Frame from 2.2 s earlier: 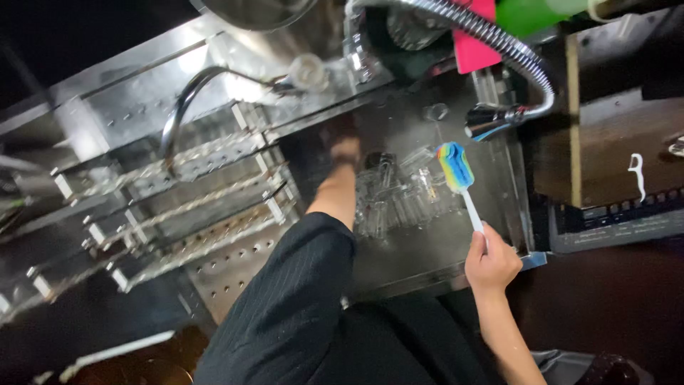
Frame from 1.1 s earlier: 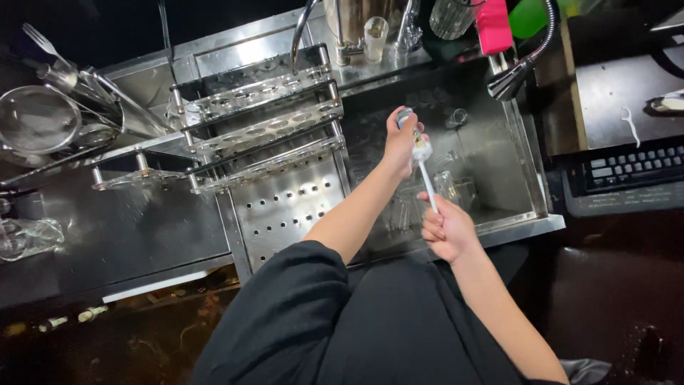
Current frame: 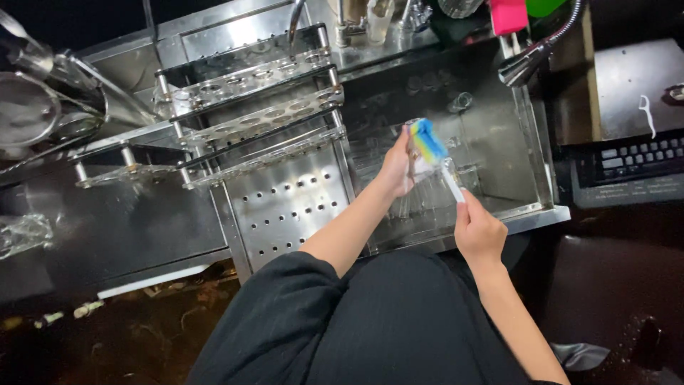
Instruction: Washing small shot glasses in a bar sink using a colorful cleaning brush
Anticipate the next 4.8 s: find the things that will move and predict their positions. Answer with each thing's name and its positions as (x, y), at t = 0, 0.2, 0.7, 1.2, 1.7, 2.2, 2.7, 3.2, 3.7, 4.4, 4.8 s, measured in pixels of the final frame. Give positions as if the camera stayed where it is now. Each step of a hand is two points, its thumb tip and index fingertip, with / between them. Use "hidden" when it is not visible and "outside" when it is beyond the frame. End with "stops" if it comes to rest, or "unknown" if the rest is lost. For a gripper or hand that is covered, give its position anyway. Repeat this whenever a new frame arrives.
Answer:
rainbow sponge brush with white handle: (442, 164) (457, 163) (459, 158) (467, 156) (507, 148) (505, 157) (509, 167) (512, 164) (509, 175) (509, 173) (506, 163)
clear shot glass: (418, 148) (422, 146) (432, 147) (430, 148) (425, 151) (422, 133) (456, 129) (464, 111) stops
clear shot glass: hidden hidden hidden hidden hidden hidden hidden hidden hidden (399, 132) (405, 118)
left hand: (405, 128)/(431, 137) (392, 122)/(433, 130) (433, 144)/(433, 128) (417, 135)/(432, 136) (413, 141)/(420, 141) (418, 150)/(415, 142) (449, 132)/(452, 133) (432, 128)/(429, 132) (407, 130)/(404, 134) (409, 134)/(392, 140) (409, 127)/(402, 110)
right hand: (463, 202)/(461, 192) (473, 202)/(471, 191) (470, 202)/(469, 194) (481, 197)/(482, 189) (516, 191)/(519, 178) (514, 193)/(514, 186) (515, 196)/(518, 193) (521, 197)/(522, 190) (517, 205)/(519, 202) (516, 202)/(518, 200) (514, 194)/(516, 190)

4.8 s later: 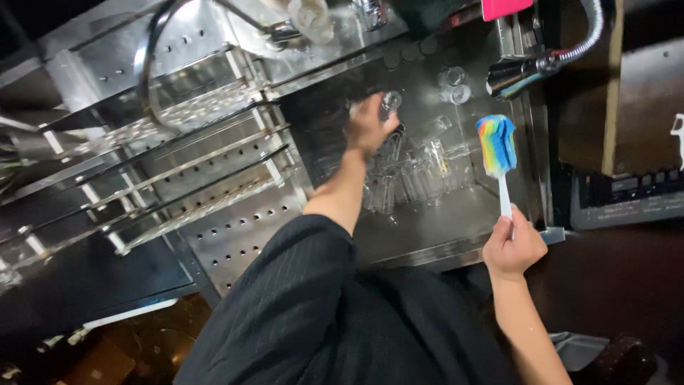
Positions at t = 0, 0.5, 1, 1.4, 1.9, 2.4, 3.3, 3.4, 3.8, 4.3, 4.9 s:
rainbow sponge brush with white handle: (501, 175) (416, 195) (386, 202) (381, 193) (398, 201) (400, 197) (491, 158) (494, 154) (499, 150) (493, 151) (415, 186)
clear shot glass: (388, 106) (353, 130) (356, 145) (366, 137) (393, 164) (380, 170) (443, 109) (449, 103) (456, 110) stops
clear shot glass: hidden hidden hidden hidden hidden hidden hidden hidden hidden (420, 147) (361, 112)
left hand: (393, 116)/(385, 97) (340, 105)/(337, 96) (353, 123)/(346, 118) (360, 110)/(357, 107) (379, 133)/(412, 136) (354, 134)/(396, 137) (439, 124)/(444, 114) (445, 115)/(442, 120) (428, 139)/(422, 132) (423, 143)/(422, 145) (370, 110)/(340, 78)
right hand: (507, 215)/(510, 207) (444, 236)/(446, 227) (412, 235)/(415, 224) (402, 226)/(387, 219) (424, 244)/(428, 231) (432, 232)/(432, 219) (505, 205)/(508, 196) (508, 203)/(511, 194) (510, 200)/(514, 193) (509, 198)/(512, 192) (450, 227)/(449, 214)

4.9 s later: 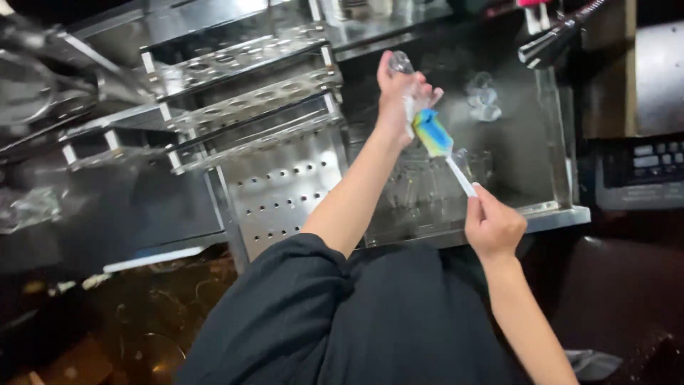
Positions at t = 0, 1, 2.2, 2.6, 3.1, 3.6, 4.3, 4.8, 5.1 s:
rainbow sponge brush with white handle: (447, 157) (473, 163) (527, 126) (514, 142) (520, 145) (518, 144) (522, 144) (457, 122) (489, 123)
clear shot glass: (405, 83) (411, 122) (426, 137) (459, 140) (482, 124) stops
clear shot glass: (460, 165) (460, 165) (460, 165) (460, 165) (460, 165) (460, 165) (456, 111) (416, 140) (400, 127)
small black and gold sticker: (462, 171) (462, 171) (462, 171) (462, 171) (462, 171) (462, 171) (449, 122) (427, 151) (408, 132)
left hand: (415, 77)/(390, 54) (416, 101)/(416, 104) (438, 140)/(435, 136) (474, 147)/(464, 145) (463, 160)/(447, 150) (458, 150)/(450, 155) (447, 97)/(445, 89) (412, 135)/(403, 112) (388, 119)/(380, 102)
right hand: (478, 197)/(478, 185) (475, 219)/(476, 205) (533, 173)/(532, 162) (526, 183)/(529, 177) (531, 185)/(531, 181) (528, 182)/(530, 179) (527, 180)/(521, 174) (441, 174)/(439, 168) (459, 174)/(460, 172)

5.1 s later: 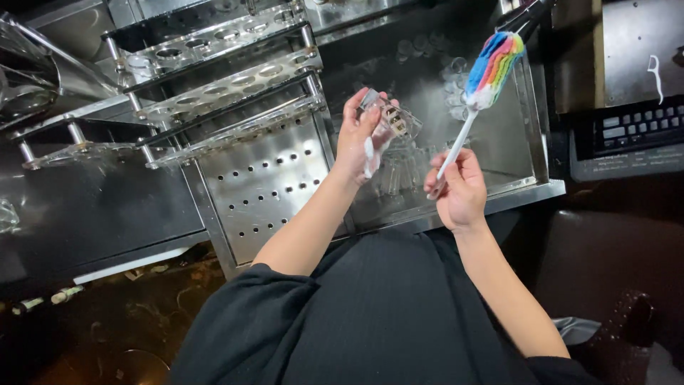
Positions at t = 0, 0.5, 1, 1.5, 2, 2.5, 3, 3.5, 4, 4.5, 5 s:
rainbow sponge brush with white handle: (476, 107) (453, 113) (477, 130) (459, 115) (511, 126) (510, 134) (523, 124) (356, 143) (269, 171) (340, 131) (413, 97)
clear shot glass: (389, 115) (410, 143) (395, 127) (408, 142) (389, 123) (409, 140) (402, 147) (332, 177) (289, 208) (282, 197) (271, 180)
small black and gold sticker: (395, 121) (415, 155) (398, 132) (419, 155) (434, 155) (458, 149) (444, 149) (349, 168) (335, 176) (318, 186) (370, 163)
left hand: (376, 108)/(366, 91) (398, 136)/(391, 114) (378, 117)/(366, 100) (400, 137)/(384, 120) (376, 118)/(358, 106) (372, 121)/(391, 120) (399, 139)/(396, 138) (339, 169)/(337, 172) (285, 183)/(280, 185) (306, 187)/(306, 184) (354, 179)/(359, 181)
right hand: (449, 160)/(450, 157) (416, 137)/(424, 140) (423, 155)/(431, 154) (419, 163)/(409, 154) (443, 160)/(446, 168) (436, 161)/(435, 165) (442, 147)/(443, 151) (352, 163)/(350, 170) (287, 182)/(288, 186) (325, 186)/(321, 182) (393, 168)/(363, 142)

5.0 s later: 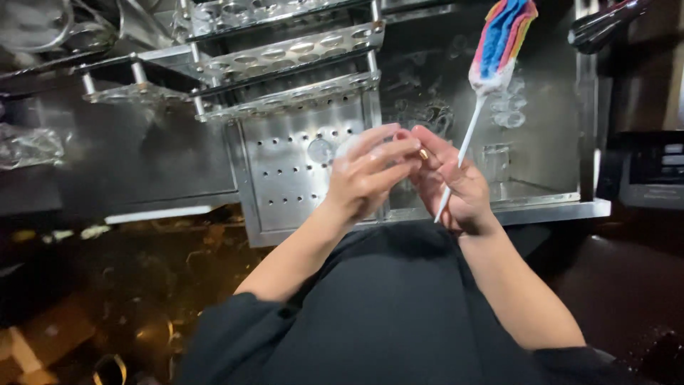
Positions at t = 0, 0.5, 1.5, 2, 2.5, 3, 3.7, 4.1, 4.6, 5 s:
rainbow sponge brush with white handle: (482, 94) (475, 97) (518, 118) (547, 115) (541, 134) (535, 131) (483, 125) (449, 122) (502, 151) (490, 167)
clear shot glass: (320, 151) (320, 151) (320, 151) (320, 151) (320, 151) (320, 151) (320, 151) (320, 151) (420, 112) (465, 82)
small black and gold sticker: (423, 155) (423, 157) (422, 159) (420, 120) hidden hidden hidden hidden hidden hidden
left hand: (409, 167)/(413, 171) (388, 156)/(404, 144) (414, 166)/(417, 153) (416, 131)/(421, 113) outside outside (347, 171)/(373, 171) (309, 148)/(357, 148) (446, 130)/(444, 101) (490, 71)/(482, 74)
right hand: (447, 164)/(417, 133) (438, 163)/(420, 128) (426, 164)/(435, 150) (453, 147)/(461, 143) (462, 157)/(468, 156) (462, 155)/(466, 152) (434, 161)/(441, 153) (420, 170)/(425, 158) (489, 201)/(498, 179) (496, 211)/(491, 195)

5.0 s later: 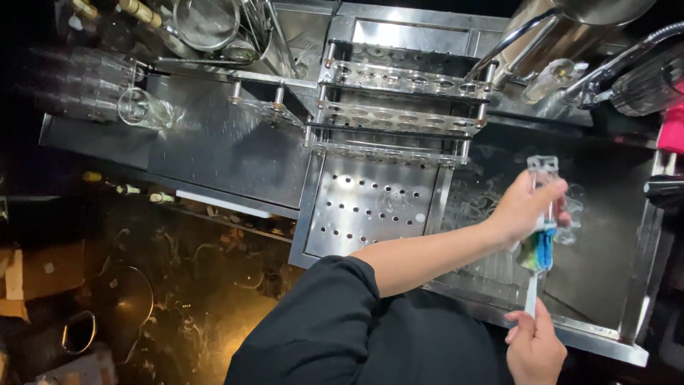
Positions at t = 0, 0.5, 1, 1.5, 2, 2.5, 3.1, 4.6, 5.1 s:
rainbow sponge brush with white handle: (534, 271) (532, 245) (548, 290) (546, 270) (601, 268) (595, 285) (596, 296) (502, 213) (553, 261)
clear shot glass: (544, 190) (541, 204) (546, 192) (521, 234) (518, 227) (524, 230) (560, 246) stops
clear shot glass: hidden hidden hidden hidden hidden hidden hidden (492, 182) (506, 165)
left hand: (564, 187)/(554, 187) (558, 199)/(554, 204) (561, 186)/(546, 181) (522, 209)/(534, 218) (526, 203)/(526, 215) (525, 238)/(514, 238) (524, 256)/(522, 252) (506, 178)/(492, 159) (516, 147)/(515, 152)
right hand: (530, 315)/(527, 297) (528, 273)/(515, 264) (548, 334)/(543, 319) (543, 303)/(538, 296) (599, 305)/(608, 294) (606, 316)/(610, 310) (612, 319)/(611, 312) (506, 241)/(497, 232) (551, 296)/(543, 287)

